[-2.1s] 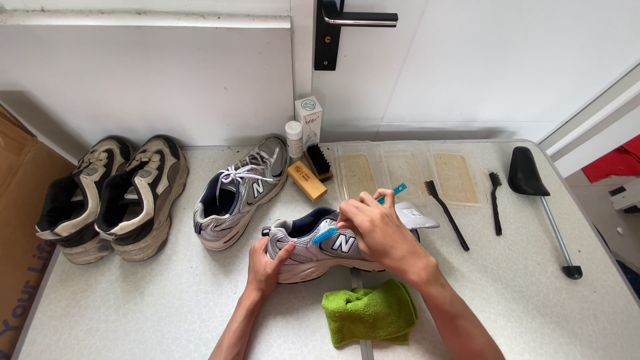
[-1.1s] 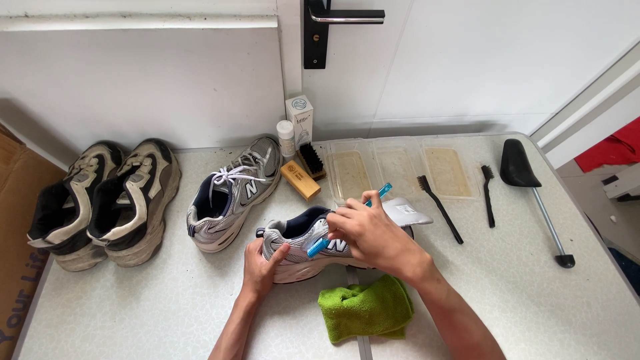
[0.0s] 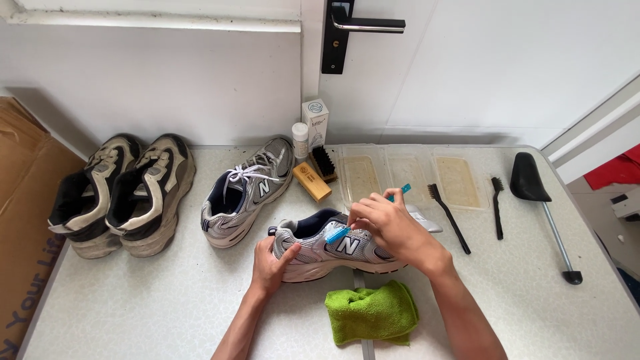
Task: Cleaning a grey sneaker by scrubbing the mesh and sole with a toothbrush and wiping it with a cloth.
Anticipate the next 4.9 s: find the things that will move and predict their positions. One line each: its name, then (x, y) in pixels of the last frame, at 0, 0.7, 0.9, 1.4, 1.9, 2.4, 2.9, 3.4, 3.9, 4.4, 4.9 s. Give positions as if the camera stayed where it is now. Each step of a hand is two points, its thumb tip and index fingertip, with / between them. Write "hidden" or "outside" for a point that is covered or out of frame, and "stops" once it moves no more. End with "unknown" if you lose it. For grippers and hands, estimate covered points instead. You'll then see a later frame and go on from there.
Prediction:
blue toothbrush: (368, 214) (365, 216) (358, 225) (357, 226) (356, 225) (355, 229) (358, 225) (364, 227) (401, 189) (401, 191) (373, 208)
right hand: (353, 226)/(353, 226) (348, 225)/(351, 227) (336, 236)/(343, 241) (332, 240)/(334, 236) (331, 241)/(334, 239) (328, 240)/(331, 241) (332, 239)/(339, 242) (336, 241)/(342, 243) (399, 197)/(379, 183) (399, 194)/(380, 183) (348, 221)/(351, 217)

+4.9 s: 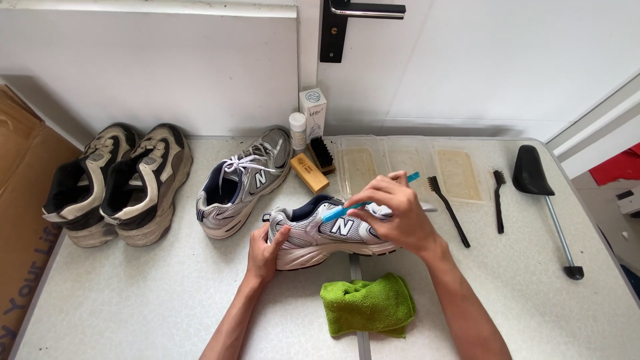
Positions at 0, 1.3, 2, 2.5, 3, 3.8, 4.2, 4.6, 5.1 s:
blue toothbrush: (370, 198) (357, 211) (357, 215) (357, 209) (358, 213) (362, 209) (361, 204) (360, 206) (357, 201)
right hand: (344, 211)/(347, 207) (325, 235)/(337, 227) (334, 240)/(340, 241) (334, 223)/(331, 224) (337, 230)/(340, 233) (336, 227)/(340, 226) (333, 219)/(343, 222) (332, 224)/(347, 226) (333, 215)/(342, 215)

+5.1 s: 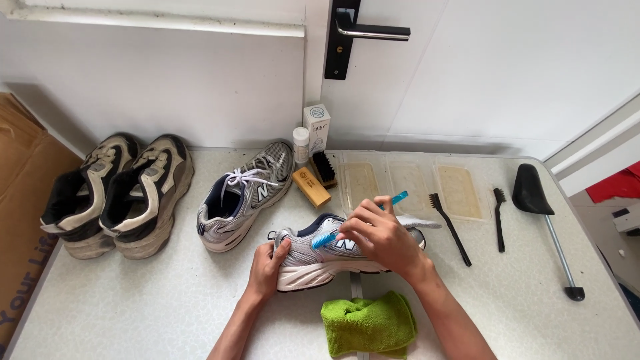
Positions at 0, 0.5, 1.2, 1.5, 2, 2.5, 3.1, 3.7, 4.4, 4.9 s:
blue toothbrush: (360, 220) (354, 227) (360, 212) (362, 212) (359, 219) (358, 224) (362, 213) (367, 211) (359, 221) (371, 212)
left hand: (288, 241)/(279, 261) (290, 247)/(303, 230) (286, 242)/(288, 221) (286, 243)/(290, 238) stops
right hand: (336, 234)/(345, 234) (339, 237)/(343, 243) (338, 224)/(347, 225) (342, 224)/(350, 227) (341, 231)/(350, 238) (340, 242)/(356, 247) (338, 226)/(347, 227) (342, 223)/(350, 222) (339, 238)/(348, 238) (345, 220)/(356, 221)

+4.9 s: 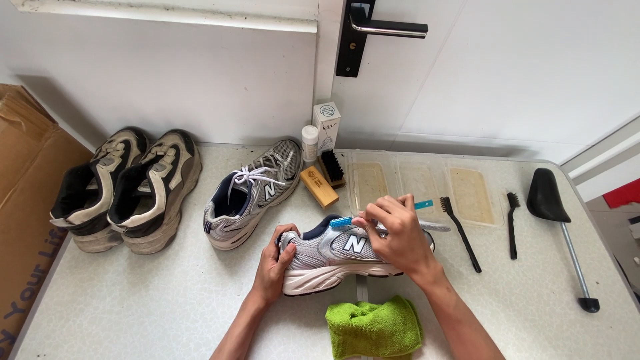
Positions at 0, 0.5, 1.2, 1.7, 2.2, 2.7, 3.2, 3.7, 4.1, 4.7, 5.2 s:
blue toothbrush: (381, 214) (371, 225) (366, 224) (374, 219) (367, 231) (376, 219) (367, 232) (368, 227) (365, 231) (368, 225) (370, 225)
right hand: (354, 221)/(365, 223) (347, 239)/(357, 239) (343, 241)/(348, 235) (348, 232)/(354, 225) (343, 252)/(361, 250) (348, 233)/(364, 230) (340, 252)/(351, 247) (343, 242)/(351, 237) (340, 251)/(346, 244) (343, 242)/(350, 236) (344, 240)/(353, 235)

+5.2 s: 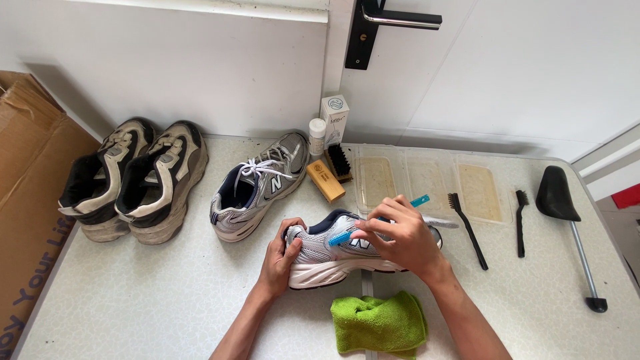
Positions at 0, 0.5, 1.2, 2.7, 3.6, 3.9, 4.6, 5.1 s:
blue toothbrush: (378, 220) (414, 209) (397, 224) (463, 270) stops
green microfiber cloth: (378, 324) (378, 324) (378, 324) (378, 324) (360, 225) (343, 242) (352, 301) (387, 218)
right hand: (351, 234)/(360, 229) (353, 229)/(366, 225) (347, 247)/(351, 240) (390, 324)/(389, 295) (356, 237)/(359, 194) (330, 250)/(339, 215) (330, 297)/(342, 277) (394, 225)/(376, 203)

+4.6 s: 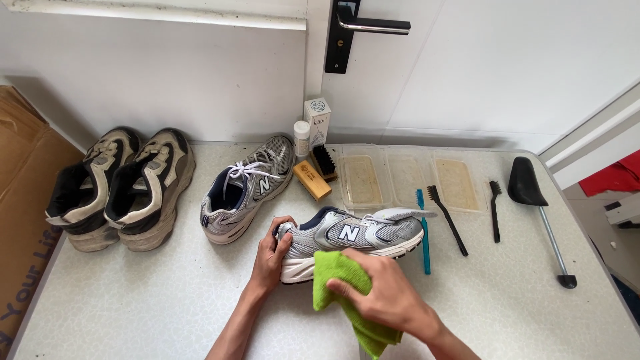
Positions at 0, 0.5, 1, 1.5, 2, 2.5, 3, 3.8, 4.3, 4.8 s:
grey New Balance sneaker with white tag: (347, 240) (347, 239) (345, 240) (346, 238) (346, 236) (346, 238) (347, 239) (343, 248) (318, 251) (302, 237)
green microfiber cloth: (345, 288) (373, 209) (345, 243) (365, 271) (333, 262) (347, 245) (342, 292) (374, 320) stops
left hand: (290, 235)/(295, 230) (291, 237)/(296, 231) (290, 233)/(295, 231) (290, 232)/(295, 229) (291, 235)/(295, 232) (290, 234)/(296, 231) (290, 233)/(295, 229) (284, 240)/(303, 230) (244, 227)/(301, 218) (257, 237)/(290, 221)
right hand: (324, 285)/(334, 267) (380, 216)/(362, 196) (354, 247)/(327, 223) (374, 287)/(360, 244) (336, 275)/(321, 248) (349, 257)/(336, 223) (357, 310)/(332, 280) (407, 261)/(371, 229) (364, 209)/(341, 208) (411, 240)/(429, 215)

